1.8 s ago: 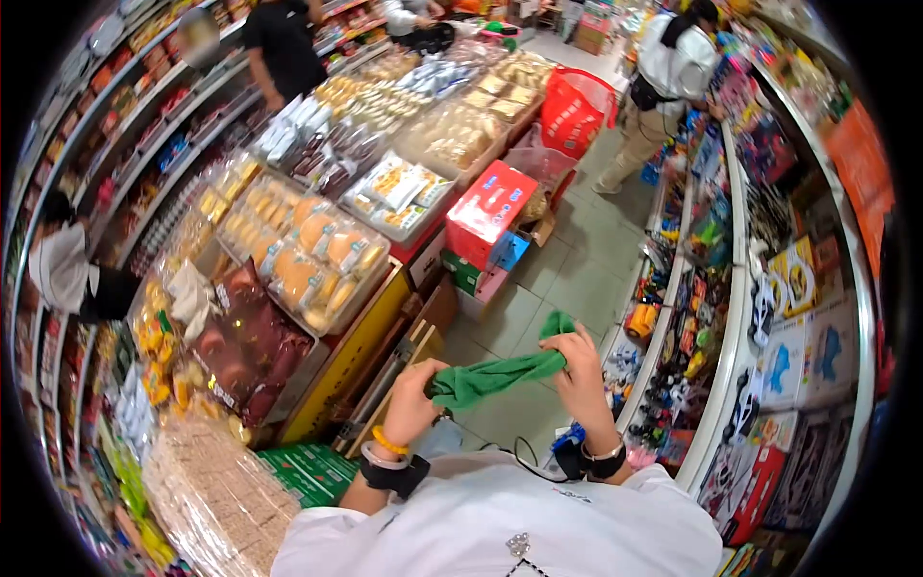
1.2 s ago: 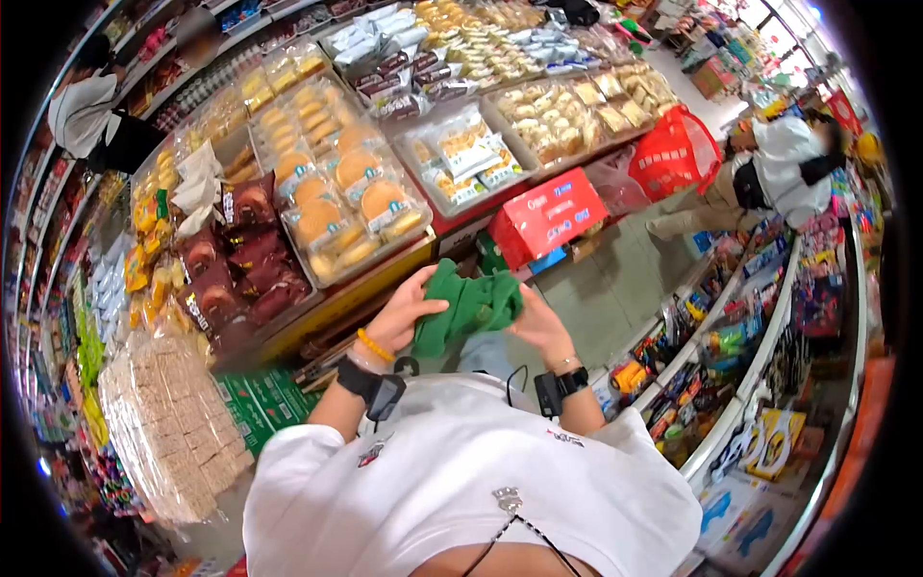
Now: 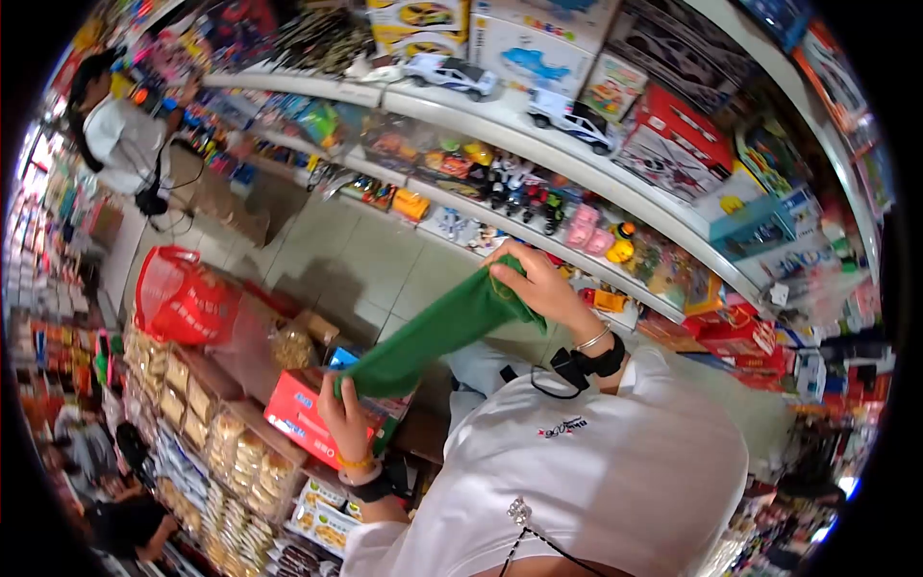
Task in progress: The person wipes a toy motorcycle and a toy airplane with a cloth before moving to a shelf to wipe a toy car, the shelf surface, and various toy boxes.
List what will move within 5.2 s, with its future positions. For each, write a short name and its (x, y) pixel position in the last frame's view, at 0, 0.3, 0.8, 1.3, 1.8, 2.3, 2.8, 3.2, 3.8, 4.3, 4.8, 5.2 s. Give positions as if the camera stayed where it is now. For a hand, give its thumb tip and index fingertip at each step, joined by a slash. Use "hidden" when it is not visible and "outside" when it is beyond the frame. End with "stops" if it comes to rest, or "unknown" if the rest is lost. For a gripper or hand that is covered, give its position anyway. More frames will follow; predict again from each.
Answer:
green cloth: (437, 329) (582, 261) (657, 196) (606, 154) (606, 161) (606, 161) (605, 161) (606, 162) (604, 159) (603, 157) (601, 148) (598, 148)
left hand: (345, 379)/(347, 384) (591, 270)/(586, 257) (555, 102)/(554, 94) (545, 102)/(536, 100) (542, 94)/(534, 93) (541, 99)/(535, 99) stops
right hand: (491, 269)/(492, 269) (583, 276)/(600, 254) (655, 179)/(658, 163) (583, 123)/(579, 106) (581, 125)/(576, 109) (580, 126)/(575, 110) (581, 125)/(576, 109) (581, 125)/(576, 108) (580, 120)/(576, 102) stops

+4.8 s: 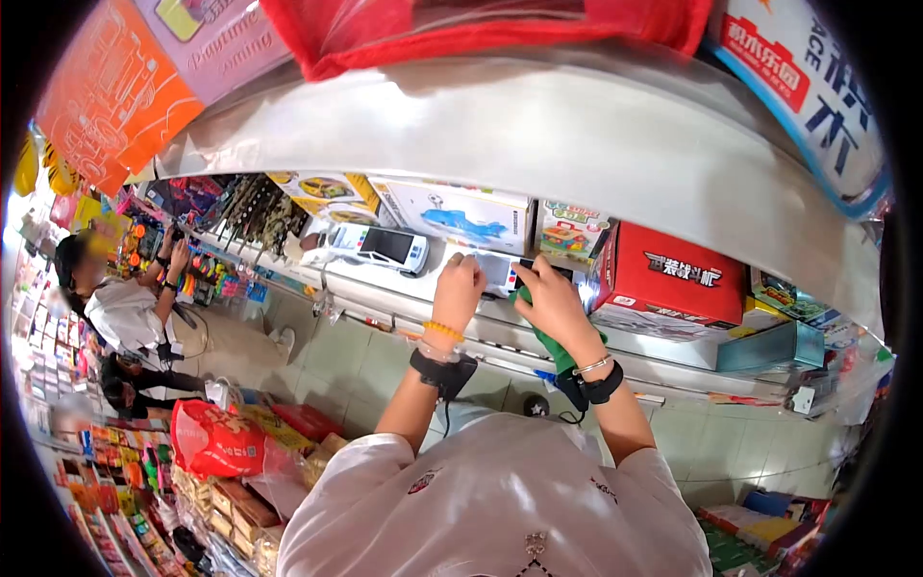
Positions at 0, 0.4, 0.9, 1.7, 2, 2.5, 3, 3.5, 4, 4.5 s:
green cloth: (554, 335) (550, 336) (545, 339) (549, 337) (554, 341) (558, 344) (561, 346) (573, 350) (750, 386) (750, 377)
right hand: (522, 298)/(518, 268) (521, 299)/(519, 268) (517, 301)/(510, 273) (521, 301)/(516, 275) (523, 299)/(518, 272) (525, 299)/(519, 274) (526, 301)/(522, 277) (566, 327)/(567, 302) (782, 356)/(793, 335) (788, 353)/(799, 327)

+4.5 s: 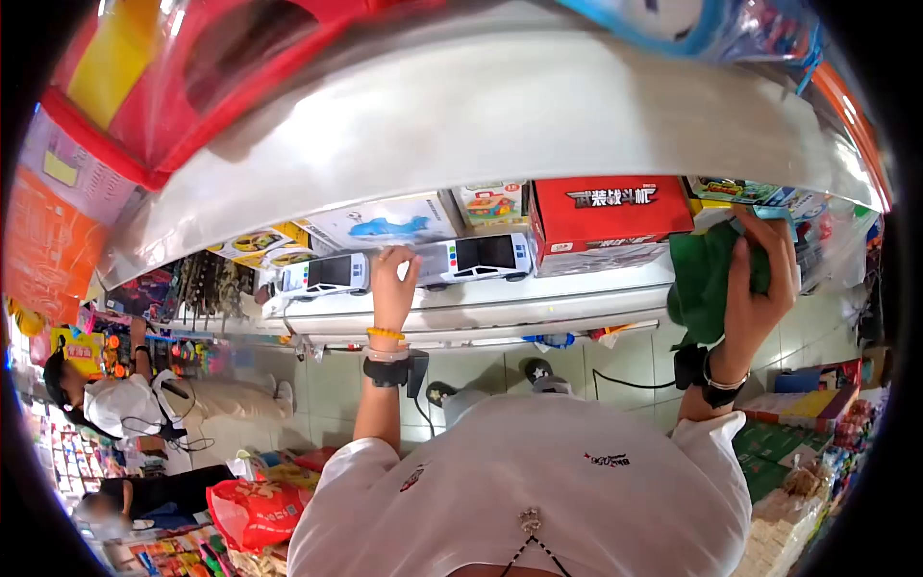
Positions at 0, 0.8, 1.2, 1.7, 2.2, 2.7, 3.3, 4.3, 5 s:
green cloth: (710, 281) (635, 226) (639, 228) (591, 235) (616, 225) (645, 214) stops
left hand: (415, 258)/(412, 258) (450, 279)/(447, 278) (552, 268)/(548, 268) (563, 262)/(558, 262) (558, 259)/(556, 261) (486, 298)/(482, 303) (454, 287)/(452, 282) stops
right hand: (744, 243)/(746, 213) (607, 172)/(609, 162) (611, 182)/(628, 149) (547, 209)/(525, 182) (562, 206)/(543, 182) (629, 186)/(617, 160) (633, 186)/(622, 159) stops

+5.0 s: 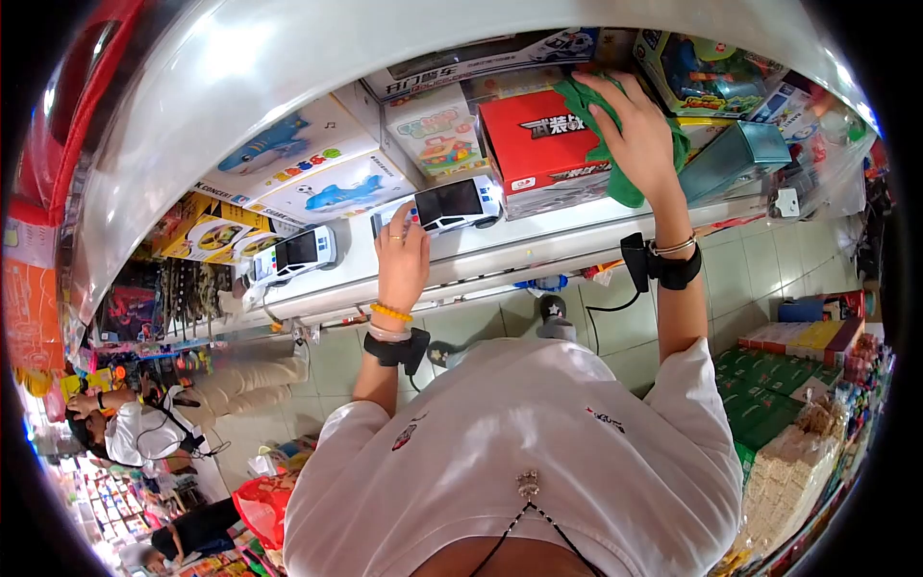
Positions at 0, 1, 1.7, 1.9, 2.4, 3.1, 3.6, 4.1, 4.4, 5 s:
green cloth: (620, 137) (619, 140) (546, 156) (571, 147) (547, 141) (579, 134) (567, 139) (527, 147) (607, 139) (615, 130)
left hand: (423, 238)/(421, 233) (426, 239)/(423, 235) (509, 219)/(505, 218) (529, 212)/(523, 210) (520, 216)/(515, 207) (523, 211)/(520, 207) (516, 216)/(512, 204) (516, 197)/(516, 197) (520, 197)/(520, 198) (502, 191)/(510, 186)
right hand: (596, 106)/(581, 77) (599, 105)/(582, 79) (476, 141)/(450, 116) (527, 125)/(502, 94) (518, 115)/(487, 87) (553, 119)/(522, 81) (556, 116)/(525, 77) (460, 146)/(426, 125) (575, 113)/(558, 80) (578, 107)/(563, 72)

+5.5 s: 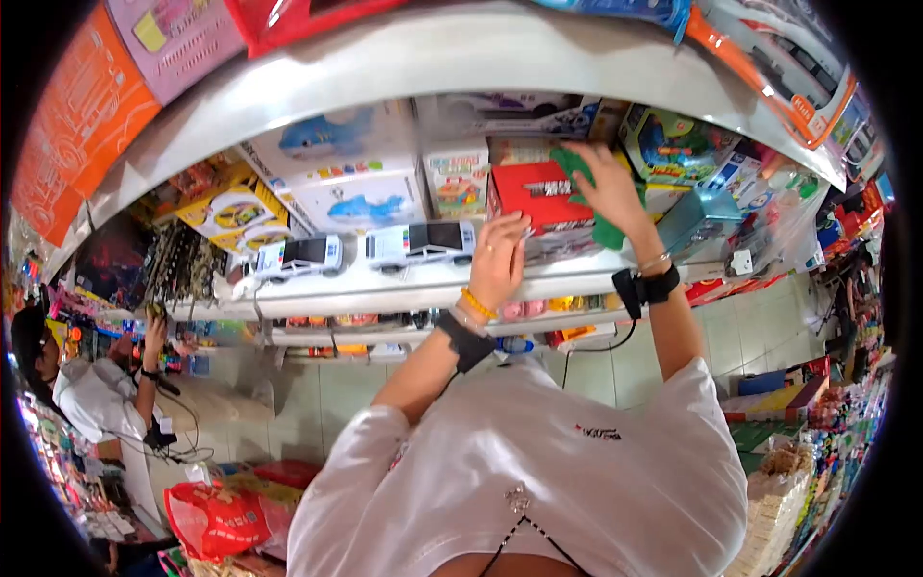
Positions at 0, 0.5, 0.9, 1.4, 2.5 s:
green cloth: (603, 196) (576, 198) (580, 200) (574, 196) (589, 195)
right hand: (577, 173)/(568, 145) (552, 177)/(544, 150) (554, 176)/(543, 150) (554, 171)/(542, 141) (573, 166)/(574, 139)

